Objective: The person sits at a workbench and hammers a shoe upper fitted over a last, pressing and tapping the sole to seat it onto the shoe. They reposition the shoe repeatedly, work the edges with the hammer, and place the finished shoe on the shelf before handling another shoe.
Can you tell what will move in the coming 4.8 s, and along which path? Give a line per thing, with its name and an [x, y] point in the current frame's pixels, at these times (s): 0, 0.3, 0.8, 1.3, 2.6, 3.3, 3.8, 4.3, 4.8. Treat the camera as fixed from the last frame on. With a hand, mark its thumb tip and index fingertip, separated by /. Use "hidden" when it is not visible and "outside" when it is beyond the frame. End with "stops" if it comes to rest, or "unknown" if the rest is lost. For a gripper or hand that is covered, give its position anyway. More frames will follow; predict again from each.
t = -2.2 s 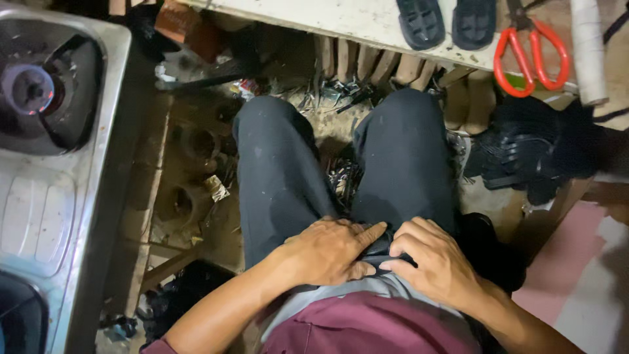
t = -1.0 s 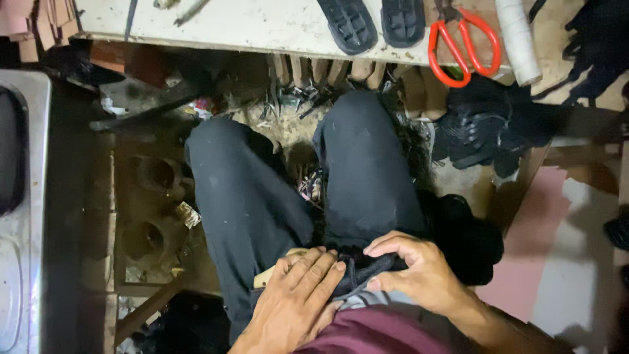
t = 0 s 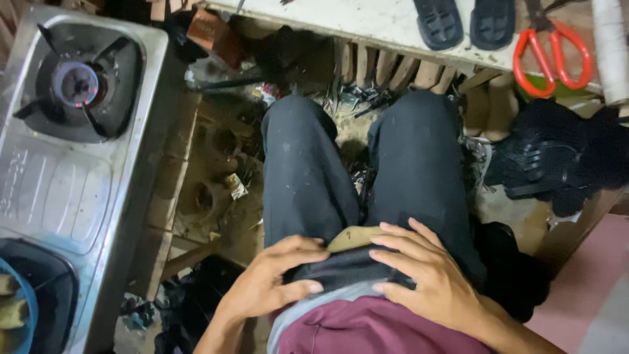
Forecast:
black shoe on a wooden last: [349, 262] [362, 253] [368, 255] [372, 264] [364, 234] [373, 234] [367, 211] [365, 195] [372, 188]
hammer with white wrapped handle: hidden hidden hidden hidden outside [464, 241] [454, 206] [447, 175] [458, 154]
left hand: [316, 290]/[322, 259] [344, 280]/[347, 246] [352, 278]/[349, 255] [342, 290]/[340, 267] [344, 159]/[357, 144] [377, 146]/[381, 154] [382, 137]/[379, 145] [402, 152]/[377, 140] [408, 161]/[395, 120]
right hand: [379, 291]/[375, 257] [379, 276]/[384, 253] [378, 276]/[388, 266] [397, 294]/[391, 253] [621, 10]/outside [433, 227]/[426, 208] [420, 198]/[415, 192] [420, 167]/[418, 174] [447, 146]/[432, 140]

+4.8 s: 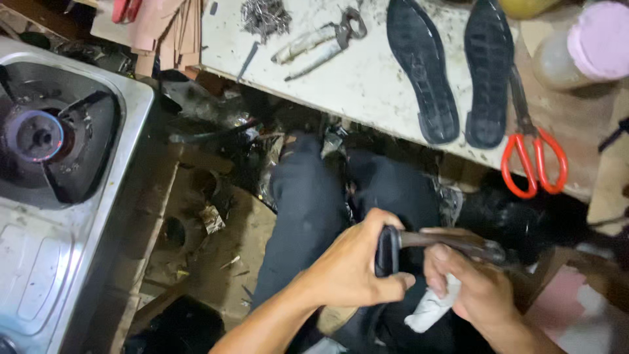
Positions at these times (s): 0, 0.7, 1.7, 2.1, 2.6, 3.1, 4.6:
black shoe on a wooden last: [369, 310] outside [353, 264] [353, 253] [353, 257] [361, 267] [374, 276]
hammer with white wrapped handle: [450, 275] outside outside outside [430, 304] [434, 287] [473, 304]
left hand: [405, 287]/[392, 234] outside/[470, 318] [347, 281]/[363, 273] [349, 279]/[352, 249] [353, 285]/[355, 261] [362, 297]/[353, 256] [378, 307]/[376, 256]
right hand: [438, 257]/[422, 241] outside/[465, 307] outside [394, 348]/[403, 338] [398, 284]/[402, 268] [423, 257]/[409, 246] [451, 304]/[426, 274]

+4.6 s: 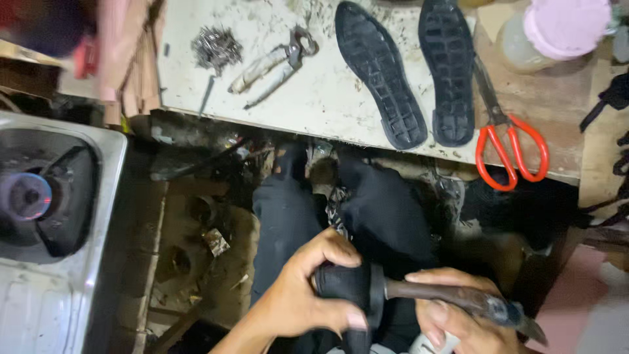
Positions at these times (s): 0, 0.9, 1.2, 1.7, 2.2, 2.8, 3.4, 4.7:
black shoe on a wooden last: [352, 293] outside outside [351, 299] [356, 287] [354, 288] [356, 280] [347, 232]
hammer with white wrapped handle: [462, 310] outside outside outside [438, 353] outside [418, 349] outside
left hand: [359, 326]/[353, 272] outside [271, 346]/[329, 327] [347, 328]/[343, 282] [352, 317]/[345, 275] [351, 315]/[348, 273] [319, 319]/[298, 275] [299, 237]/[295, 211]
right hand: [439, 312]/[412, 281] outside outside [428, 343]/[413, 316] [408, 343]/[401, 322] outside/[417, 341] [409, 346]/[413, 314] outside/[449, 344]

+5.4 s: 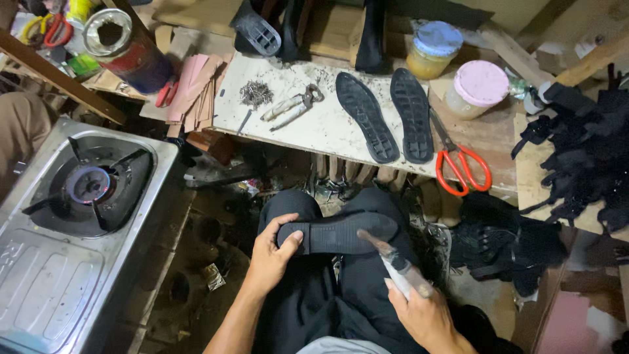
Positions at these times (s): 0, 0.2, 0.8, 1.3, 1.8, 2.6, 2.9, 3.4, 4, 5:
black shoe on a wooden last: [339, 235] [336, 234] [325, 226] [343, 231] [348, 232] [328, 260] [356, 258] [359, 273] [357, 274] [365, 279]
hammer with white wrapped handle: [400, 275] [400, 272] [345, 250] [493, 317] [417, 258] [494, 171] [496, 180] stops
left hand: [300, 234]/[299, 217] [311, 255]/[297, 213] [303, 254]/[288, 215] [329, 231]/[340, 201] [330, 232]/[341, 199] [337, 272]/[334, 224] [344, 266]/[348, 228] [308, 256]/[314, 227] [296, 235]/[316, 207] [324, 261]/[322, 226]
right hand: [395, 285]/[403, 279] [392, 286]/[398, 278] [344, 268]/[350, 251] [449, 299]/[437, 285] [410, 276]/[418, 267] [491, 194]/[511, 171] [378, 300]/[391, 232] [389, 295]/[379, 278] [394, 321]/[368, 277] [385, 326]/[369, 286]

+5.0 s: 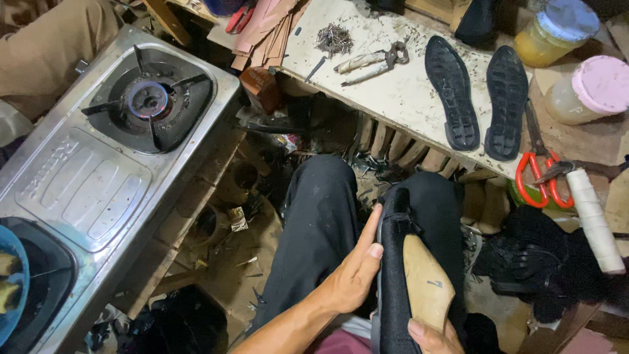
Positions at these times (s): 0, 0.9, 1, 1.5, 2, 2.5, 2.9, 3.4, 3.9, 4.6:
black shoe on a wooden last: [408, 275] [415, 261] [412, 261] [396, 286] [371, 266] [371, 271] [371, 270] [371, 264] [380, 252] [388, 231]
hammer with white wrapped handle: [590, 210] [590, 210] [590, 210] [590, 210] [533, 282] [453, 326] [448, 328] [451, 323] [430, 314] outside
left hand: [377, 247]/[377, 210] [378, 237]/[378, 199] [377, 247]/[360, 186] [380, 300]/[392, 242] [374, 261]/[376, 248] [373, 267]/[377, 256] [373, 267]/[380, 258] [372, 255]/[381, 252] [380, 256]/[391, 240] [348, 248]/[354, 206]
right hand: [416, 326]/[401, 280] [422, 308]/[418, 263] [417, 314]/[421, 258] [523, 210]/[550, 189] [525, 258]/[542, 225] [421, 311]/[411, 299] [415, 316]/[408, 304] [412, 306]/[410, 294] [390, 324]/[408, 270] [538, 339]/[557, 303]

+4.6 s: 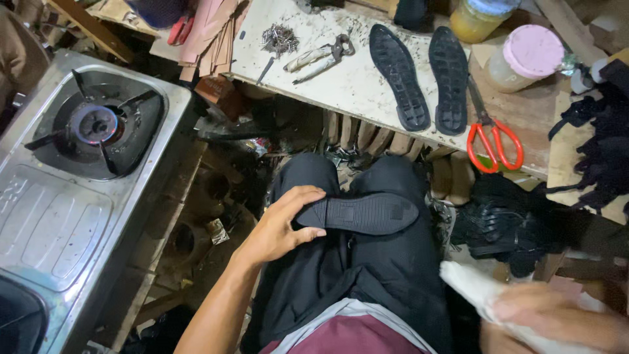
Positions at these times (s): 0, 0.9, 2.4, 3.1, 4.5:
black shoe on a wooden last: [356, 213] [339, 236] [347, 245] [375, 233] [359, 240]
hammer with white wrapped handle: [516, 315] [545, 161] [550, 167] stops
left hand: [322, 236]/[321, 195] [309, 202]/[309, 189] [321, 197]/[318, 198] [346, 244]/[335, 175] [356, 250]/[363, 232]
right hand: [487, 285]/[498, 250] [530, 166]/[549, 145] [386, 246]/[381, 233] [417, 264]/[419, 220] [386, 244]/[382, 223]

